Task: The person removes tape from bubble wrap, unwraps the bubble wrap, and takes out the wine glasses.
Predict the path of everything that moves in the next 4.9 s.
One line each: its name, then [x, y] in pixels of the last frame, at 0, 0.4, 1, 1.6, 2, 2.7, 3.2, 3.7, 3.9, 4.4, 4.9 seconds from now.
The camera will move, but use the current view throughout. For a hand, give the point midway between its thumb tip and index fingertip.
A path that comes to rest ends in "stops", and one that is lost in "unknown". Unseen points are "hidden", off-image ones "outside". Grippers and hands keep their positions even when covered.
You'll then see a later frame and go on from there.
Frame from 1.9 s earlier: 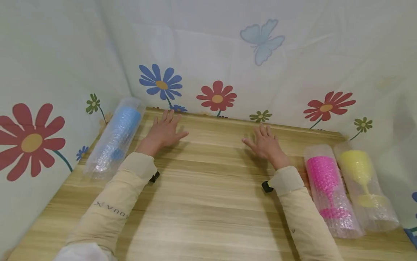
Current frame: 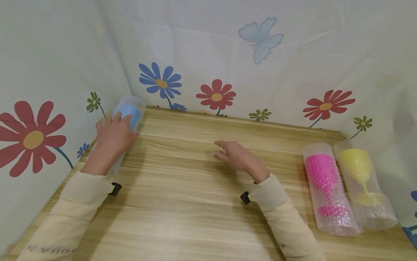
blue plastic wine glass: [121, 129] [118, 131] [122, 135] [149, 142] [166, 145] [184, 148] [190, 148] [191, 148] [190, 148] [195, 149] [202, 151]
clear bubble wrap sheet: [117, 136] [116, 136] [120, 140] [149, 148] [166, 151] [183, 153] [190, 154] [190, 155] [189, 155] [194, 156] [201, 157]
left hand: [133, 124] [121, 132] [123, 137] [150, 143] [165, 144] [177, 145] [184, 145] [186, 146] [185, 147] [187, 144] [191, 149]
right hand: [209, 148] [205, 151] [194, 157] [186, 160] [185, 160] [189, 161] [191, 160] [190, 160] [190, 159] [190, 158] [196, 161]

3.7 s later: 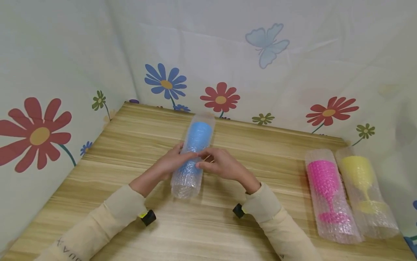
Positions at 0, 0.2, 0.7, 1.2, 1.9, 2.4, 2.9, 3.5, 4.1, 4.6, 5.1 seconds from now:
blue plastic wine glass: [194, 149] [193, 149] [199, 150] [205, 153] [209, 151] [212, 153] [216, 153] [217, 155] [214, 156] [212, 156] [209, 155]
clear bubble wrap sheet: [193, 156] [192, 156] [197, 157] [204, 159] [209, 158] [212, 158] [217, 159] [217, 160] [213, 162] [211, 162] [207, 161]
left hand: [190, 147] [189, 148] [190, 145] [195, 151] [196, 151] [199, 152] [209, 157] [204, 157] [207, 155] [210, 154] [200, 151]
right hand: [193, 161] [193, 160] [194, 159] [200, 162] [205, 162] [215, 156] [211, 158] [210, 161] [208, 162] [213, 164] [204, 158]

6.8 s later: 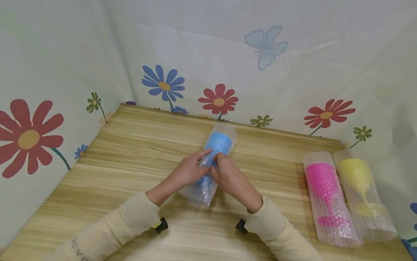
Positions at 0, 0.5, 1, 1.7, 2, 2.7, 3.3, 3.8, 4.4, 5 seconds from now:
blue plastic wine glass: [212, 159] [211, 160] [211, 160] [210, 161] [210, 161] [209, 160] [210, 161] [209, 160] [208, 167] [208, 171]
clear bubble wrap sheet: [209, 165] [209, 166] [209, 167] [208, 166] [208, 166] [208, 165] [209, 166] [209, 165] [209, 176] [208, 179]
left hand: [206, 158] [205, 158] [206, 159] [208, 156] [205, 158] [204, 159] [204, 159] [203, 153] [206, 151] [208, 150]
right hand: [209, 163] [211, 164] [211, 164] [212, 162] [215, 166] [227, 153] [220, 158] [223, 157] [220, 162] [220, 158]

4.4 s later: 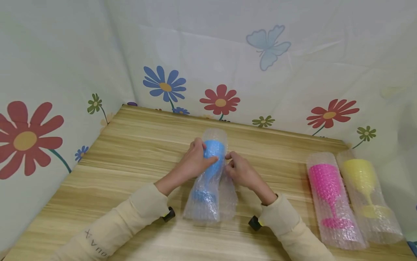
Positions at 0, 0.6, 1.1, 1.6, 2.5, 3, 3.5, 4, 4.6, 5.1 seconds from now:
blue plastic wine glass: [210, 168] [210, 172] [210, 174] [213, 174] [215, 175] [215, 175] [214, 175] stops
clear bubble wrap sheet: [210, 177] [210, 180] [211, 183] [213, 184] [216, 185] [216, 185] [214, 184] stops
left hand: [208, 152] [209, 151] [209, 154] [213, 155] [218, 156] [218, 156] [214, 155] stops
right hand: [222, 162] [222, 159] [222, 160] [214, 155] [220, 157] [224, 156] [227, 152] [227, 151] [219, 158] [224, 155]

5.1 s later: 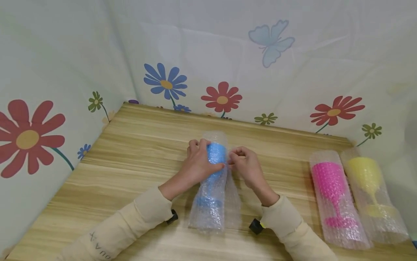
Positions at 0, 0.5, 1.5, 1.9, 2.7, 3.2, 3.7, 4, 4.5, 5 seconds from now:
blue plastic wine glass: [212, 173] [210, 172] [201, 172] [201, 172] [195, 170] [191, 169] [189, 169] [188, 169] [185, 169] [184, 168]
clear bubble wrap sheet: [214, 182] [211, 181] [203, 180] [205, 180] [203, 179] stops
left hand: [213, 153] [209, 153] [207, 154] [205, 154] [207, 159] [201, 160] [200, 162] [199, 161] [194, 158] [192, 158]
right hand: [226, 154] [229, 153] [221, 152] [223, 160] [220, 166] stops

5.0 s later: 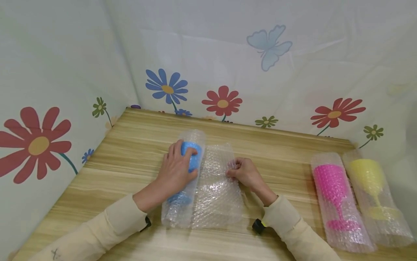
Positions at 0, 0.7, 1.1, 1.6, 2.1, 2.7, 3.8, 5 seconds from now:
blue plastic wine glass: [185, 171] [180, 171] [177, 171] [175, 171] [175, 171] [173, 171] [171, 171] [168, 171]
clear bubble wrap sheet: [203, 182] [200, 183] [199, 182] [198, 183] [199, 183] [199, 184] [197, 183] [194, 184]
left hand: [193, 161] [191, 161] [184, 161] [179, 159] [180, 159] [178, 159] [175, 159] [166, 159]
right hand: [224, 170] [223, 169] [223, 168] [223, 167] [223, 168] [225, 168] [224, 165] [209, 172]

